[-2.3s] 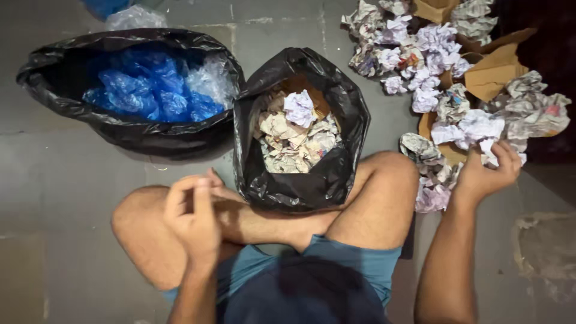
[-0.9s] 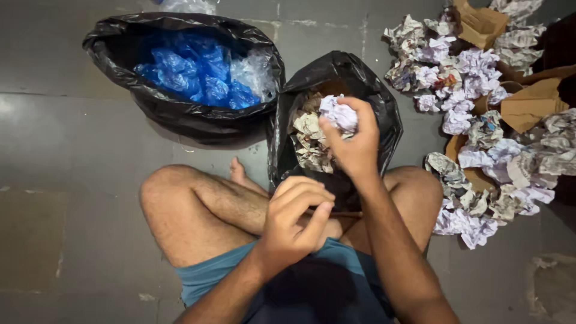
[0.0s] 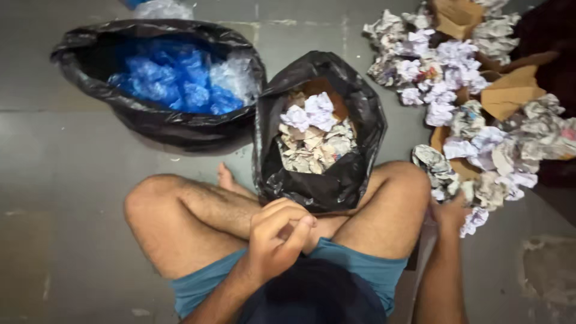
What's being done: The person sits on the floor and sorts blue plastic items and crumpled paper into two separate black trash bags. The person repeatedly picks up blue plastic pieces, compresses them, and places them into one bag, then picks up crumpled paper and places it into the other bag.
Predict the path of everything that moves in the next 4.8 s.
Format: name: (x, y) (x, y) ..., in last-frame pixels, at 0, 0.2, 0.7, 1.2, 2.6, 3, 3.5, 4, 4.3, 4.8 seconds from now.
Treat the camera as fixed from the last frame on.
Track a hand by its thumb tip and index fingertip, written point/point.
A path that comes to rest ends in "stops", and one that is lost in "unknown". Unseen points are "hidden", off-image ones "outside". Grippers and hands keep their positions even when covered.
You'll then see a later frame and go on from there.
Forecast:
large crumpled white paper: hidden hidden (463, 207) (473, 208) (363, 214) (358, 212) (379, 211) (310, 204) (357, 163) (304, 139)
left hand: (307, 219)/(308, 222) (317, 225)/(317, 228) (306, 220)/(308, 224) (312, 220)/(314, 226) (373, 222)/(360, 180) (357, 208)/(359, 163) (354, 212)/(329, 148) (332, 187)/(330, 186) (368, 199)/(339, 134) (285, 150)/(275, 155)
right hand: (429, 197)/(468, 192) (429, 198)/(466, 188) (455, 207)/(501, 203) (494, 208)/(494, 199) (384, 186)/(335, 164) (368, 189)/(346, 178) (403, 180)/(389, 195) (377, 189)/(365, 154) (368, 148)/(369, 131) (291, 158)/(290, 133)

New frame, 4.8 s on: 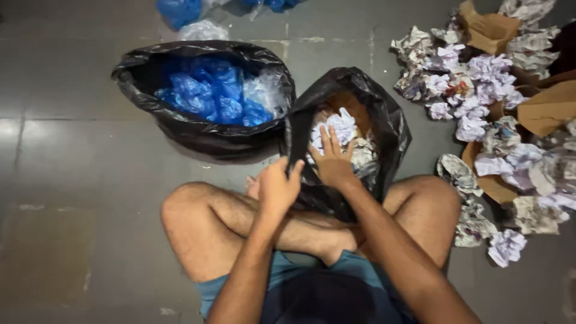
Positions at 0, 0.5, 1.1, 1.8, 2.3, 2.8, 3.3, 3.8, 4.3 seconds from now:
large crumpled white paper: (322, 148) (302, 161) stops
crumpled newspaper piece: (473, 225) (473, 225) (463, 218) (354, 200) (382, 202) (365, 127) (356, 110) stops
crumpled gray newspaper wad: (459, 175) (459, 175) (459, 175) (459, 175) (459, 175) (459, 175) (459, 175) (459, 175) (480, 172)
black trash bag of paper: (347, 145) (345, 132) (335, 141) stops
left hand: (303, 159)/(294, 164) (275, 160)/(276, 154) (258, 186)/(254, 177) (362, 182)/(366, 173) (395, 219)/(379, 180) (328, 236)/(322, 227) (306, 232)/(304, 235) (317, 240)/(312, 242) (310, 244)/(307, 249)
right hand: (309, 167)/(308, 142) (420, 192)/(421, 186) (459, 221)/(476, 216) (342, 223)/(354, 188) (398, 194)/(370, 173) (354, 126)/(360, 122) (343, 167)/(359, 138) (492, 171)/(501, 166) (482, 177)/(494, 171)

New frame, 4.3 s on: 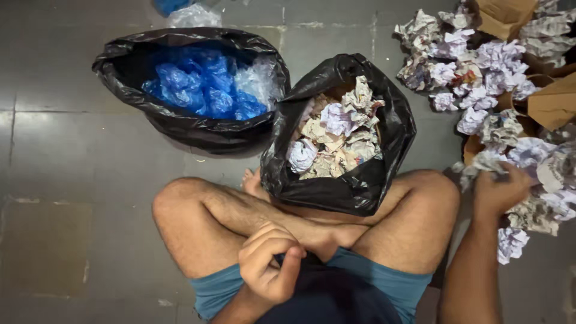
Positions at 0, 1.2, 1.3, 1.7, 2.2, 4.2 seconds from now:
crumpled gray newspaper wad: (481, 165) (370, 204) (390, 207) (307, 199) (358, 210) (310, 119)
left hand: (297, 242)/(294, 247) (351, 213)/(357, 203) (340, 199)/(344, 187) (330, 192)/(331, 174) (375, 228)/(355, 181) (289, 219)/(291, 228)
right hand: (486, 168)/(499, 162) (393, 167)/(381, 171) (423, 166)/(413, 175) (331, 209)/(320, 193) (394, 197)/(357, 173) (534, 147)/outside

